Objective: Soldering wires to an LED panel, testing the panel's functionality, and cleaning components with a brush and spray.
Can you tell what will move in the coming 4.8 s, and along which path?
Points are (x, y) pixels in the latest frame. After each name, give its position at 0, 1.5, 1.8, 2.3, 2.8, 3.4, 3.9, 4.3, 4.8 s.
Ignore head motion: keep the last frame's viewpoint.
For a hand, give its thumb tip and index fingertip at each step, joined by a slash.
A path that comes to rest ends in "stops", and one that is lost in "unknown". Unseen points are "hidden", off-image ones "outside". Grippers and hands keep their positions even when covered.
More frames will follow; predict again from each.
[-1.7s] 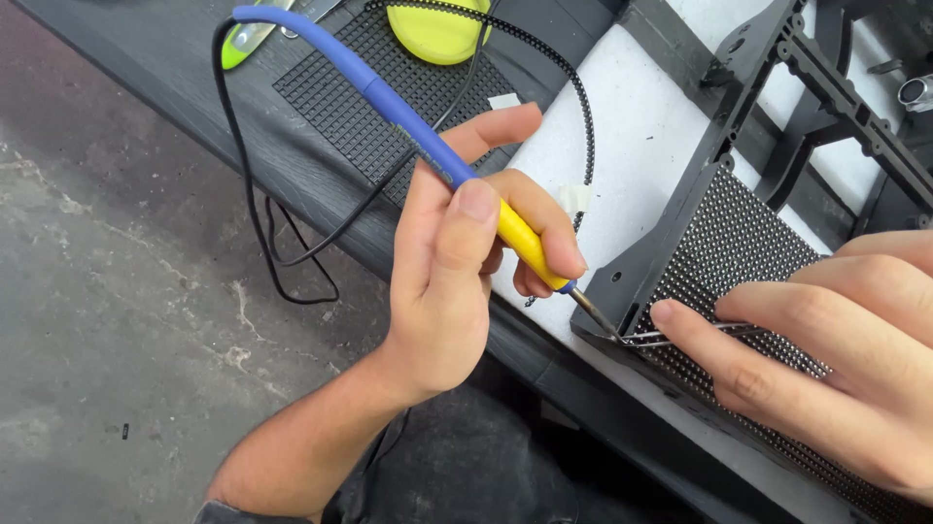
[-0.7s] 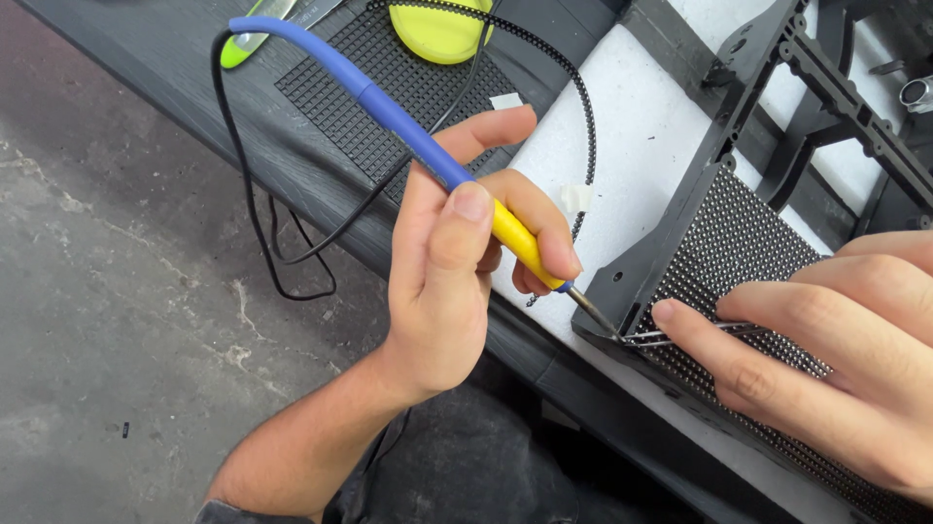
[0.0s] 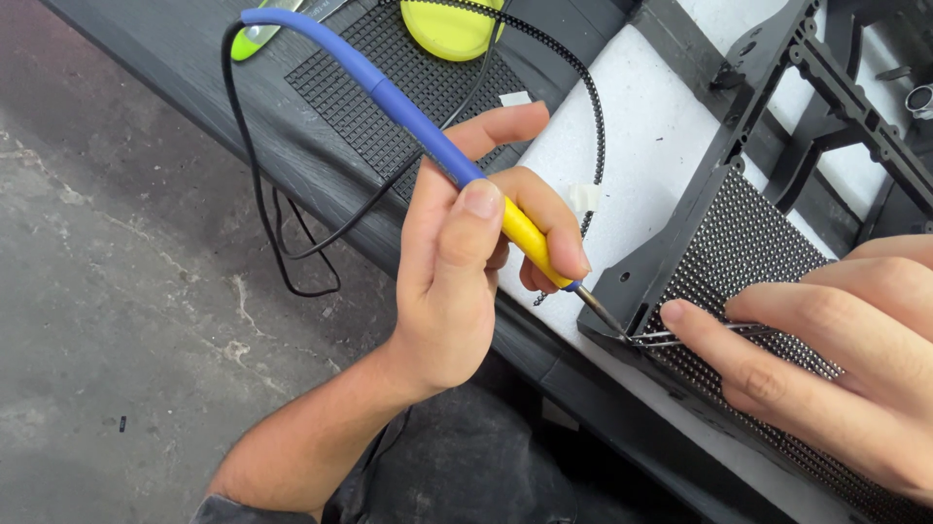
blue and yellow soldering iron: (466, 173) (470, 176) (468, 174) (469, 176) (465, 174) (457, 176) (441, 170) (469, 169) (579, 146)
curved metal tweezers: (726, 327) (729, 326) (728, 325) (728, 325) (730, 326) (731, 325) (739, 326) (757, 328) (769, 329)
left hand: (488, 190)/(535, 126) (490, 191)/(537, 127) (487, 189)/(536, 122) (487, 192)/(535, 127) (487, 190)/(535, 125) (482, 193)/(526, 123) (458, 181)/(509, 123) (505, 183)/(542, 137) (637, 191)/(601, 26)
right hand: (735, 369)/(675, 306) (735, 364)/(674, 302) (736, 366)/(677, 303) (738, 366)/(677, 302) (734, 365)/(677, 302) (734, 368)/(677, 300) (742, 369)/(682, 299) (747, 354)/(699, 301) (765, 370)/(713, 299)

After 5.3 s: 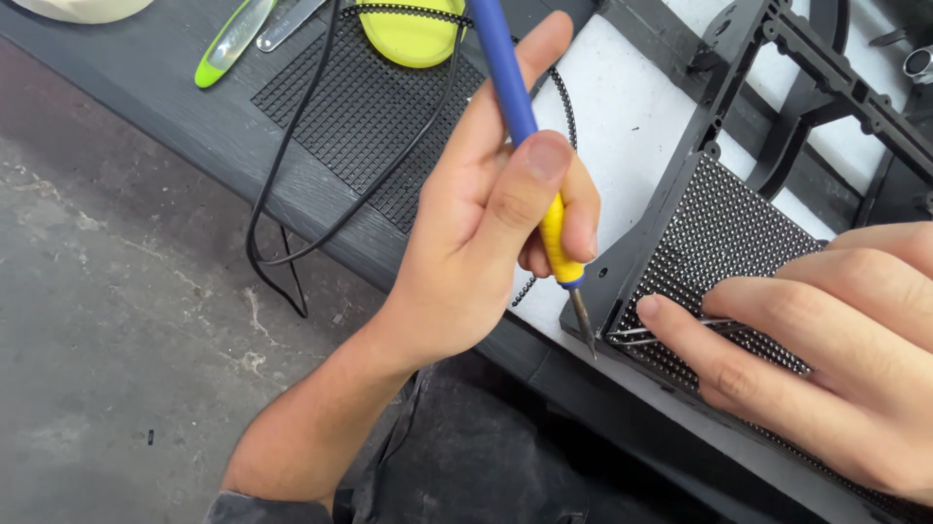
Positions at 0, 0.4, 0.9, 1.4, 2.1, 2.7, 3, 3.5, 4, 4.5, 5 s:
blue and yellow soldering iron: (523, 127) (568, 123) (581, 126) (590, 124) (588, 120) (492, 150) (260, 456) (488, 499) (522, 489) (543, 489) (535, 485)
curved metal tweezers: (706, 322) (708, 320) (712, 320) (713, 320) (715, 323) (717, 328) (724, 323) (732, 371) (709, 378) (724, 350) (700, 319)
left hand: (548, 141)/(557, 30) (596, 137)/(608, 34) (613, 144)/(621, 42) (623, 143)/(628, 43) (622, 142)/(630, 50) (501, 140)/(557, 93) unknown
right hand: (707, 367)/(654, 295) (714, 365)/(660, 294) (714, 359)/(661, 295) (723, 362)/(662, 295) (723, 363)/(661, 295) (717, 372)/(667, 300) (718, 372)/(668, 299) (707, 360)/(683, 332) (616, 354)/(606, 323) (675, 389)/(667, 305) (675, 320)/(646, 303)

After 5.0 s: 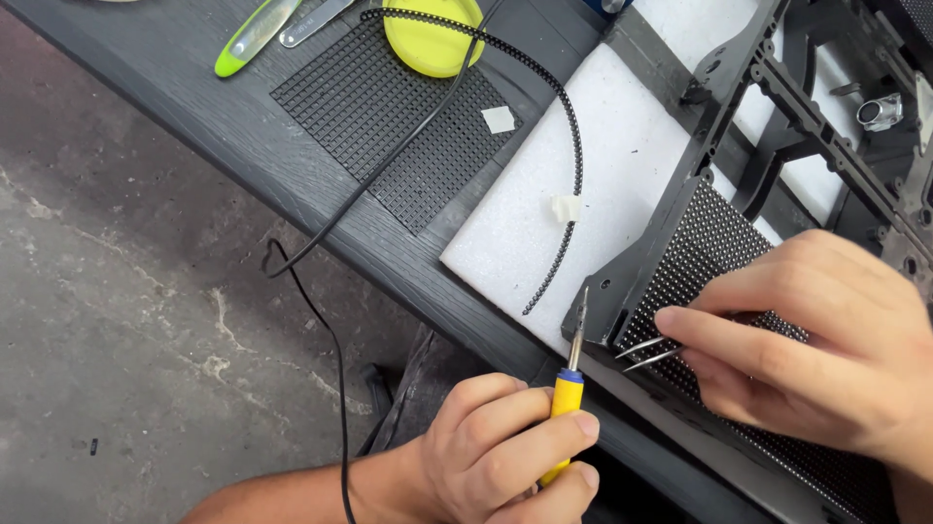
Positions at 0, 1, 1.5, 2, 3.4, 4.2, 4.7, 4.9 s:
blue and yellow soldering iron: (550, 491) (573, 500) (578, 503) (564, 500) (571, 507) stops
left hand: (577, 467)/(585, 470) (602, 479)/(591, 478) (607, 485)/(593, 483) (600, 481)/(595, 481) (603, 488)/(608, 455) (610, 496)/(614, 457) stops
right hand: (687, 333)/(660, 316) (690, 364)/(668, 312) (691, 356)/(671, 315) (693, 361)/(666, 315) stops

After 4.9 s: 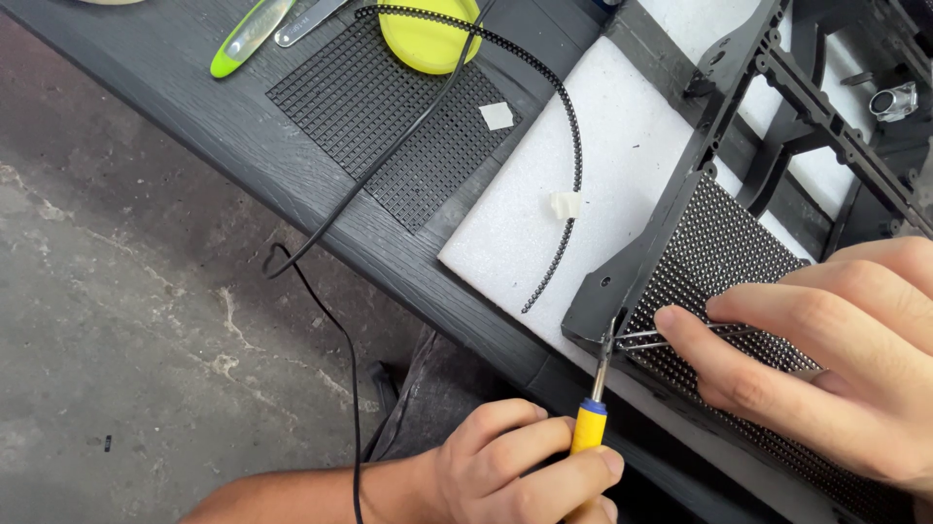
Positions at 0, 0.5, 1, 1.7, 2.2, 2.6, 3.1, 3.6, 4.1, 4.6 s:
blue and yellow soldering iron: (571, 511) (566, 510) (570, 512) (461, 500) (420, 220) (459, 189) (433, 505) (524, 509) (535, 509) (569, 505)
left hand: (610, 497)/(613, 459) (608, 496)/(606, 471) (603, 494)/(609, 471) (488, 502)/(482, 476) (468, 263)/(469, 167) (502, 233)/(517, 157) (463, 504)/(502, 454) (551, 463)/(569, 486) (568, 453)/(584, 483) (609, 513)/(607, 464)
right hand: (696, 367)/(664, 315) (696, 366)/(667, 315) (692, 358)/(668, 315) (694, 367)/(665, 316) (694, 357)/(669, 316) (699, 348)/(670, 311) (698, 364)/(662, 313) (690, 345)/(657, 315) (691, 347)/(657, 313) (693, 357)/(658, 318)

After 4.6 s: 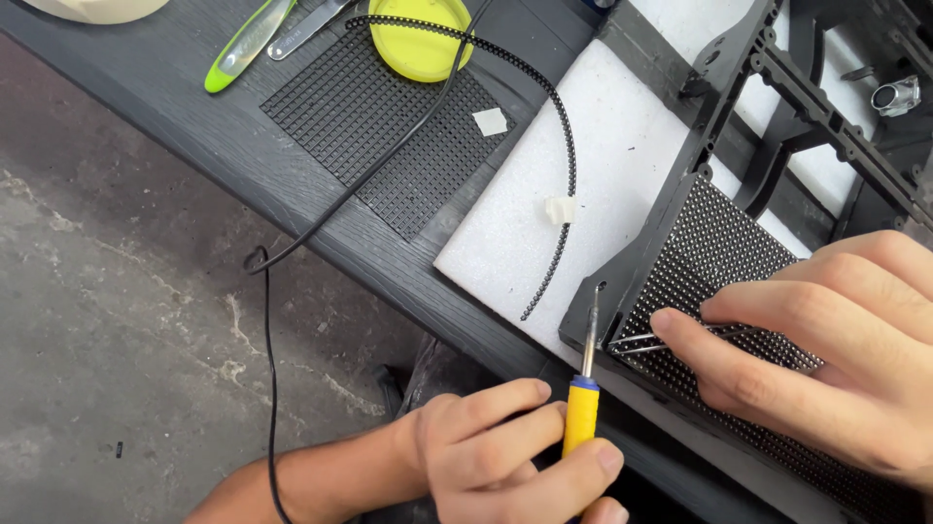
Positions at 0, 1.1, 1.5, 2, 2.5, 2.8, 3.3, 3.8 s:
blue and yellow soldering iron: (571, 505) (596, 509) (587, 508) (586, 509) (595, 510) (595, 508) (591, 509) (585, 508)
left hand: (611, 513)/(608, 464) (631, 513)/(633, 479) (624, 509)/(627, 477) (611, 497)/(627, 487) (615, 503)/(629, 488) (637, 511)/(627, 479) (624, 510)/(625, 482) (611, 508)/(618, 482)

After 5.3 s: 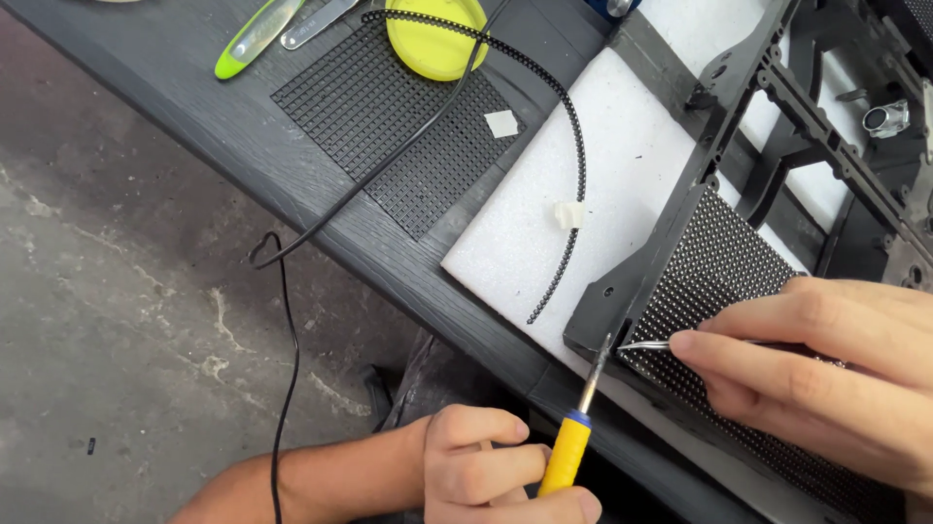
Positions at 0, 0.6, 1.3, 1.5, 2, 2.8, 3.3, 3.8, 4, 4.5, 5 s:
blue and yellow soldering iron: (544, 512) (563, 513) (569, 508) (569, 510) (567, 508) (453, 464) (470, 436) (532, 418) (540, 410) (527, 419) (357, 353)
curved metal tweezers: (736, 344) (733, 345) (738, 344) (738, 344) (738, 343) (749, 373) (739, 366) stops
left hand: (529, 494)/(593, 501) (548, 503)/(608, 503) (583, 497)/(615, 493) (588, 496)/(615, 491) (588, 497)/(614, 488) (472, 494)/(489, 460) (488, 460)/(489, 430) (556, 434)/(568, 425) (580, 403)/(578, 410) (566, 413)/(564, 419) (377, 387)/(369, 324)
right hand: (708, 383)/(674, 338) (704, 386)/(673, 342) (702, 382)/(678, 342) (703, 382)/(679, 341) (701, 378)/(677, 337) (704, 394)/(693, 365) (710, 400)/(692, 364) (704, 378)/(695, 352) (708, 381)/(694, 350) (711, 391)/(694, 357) (708, 386)/(696, 358)

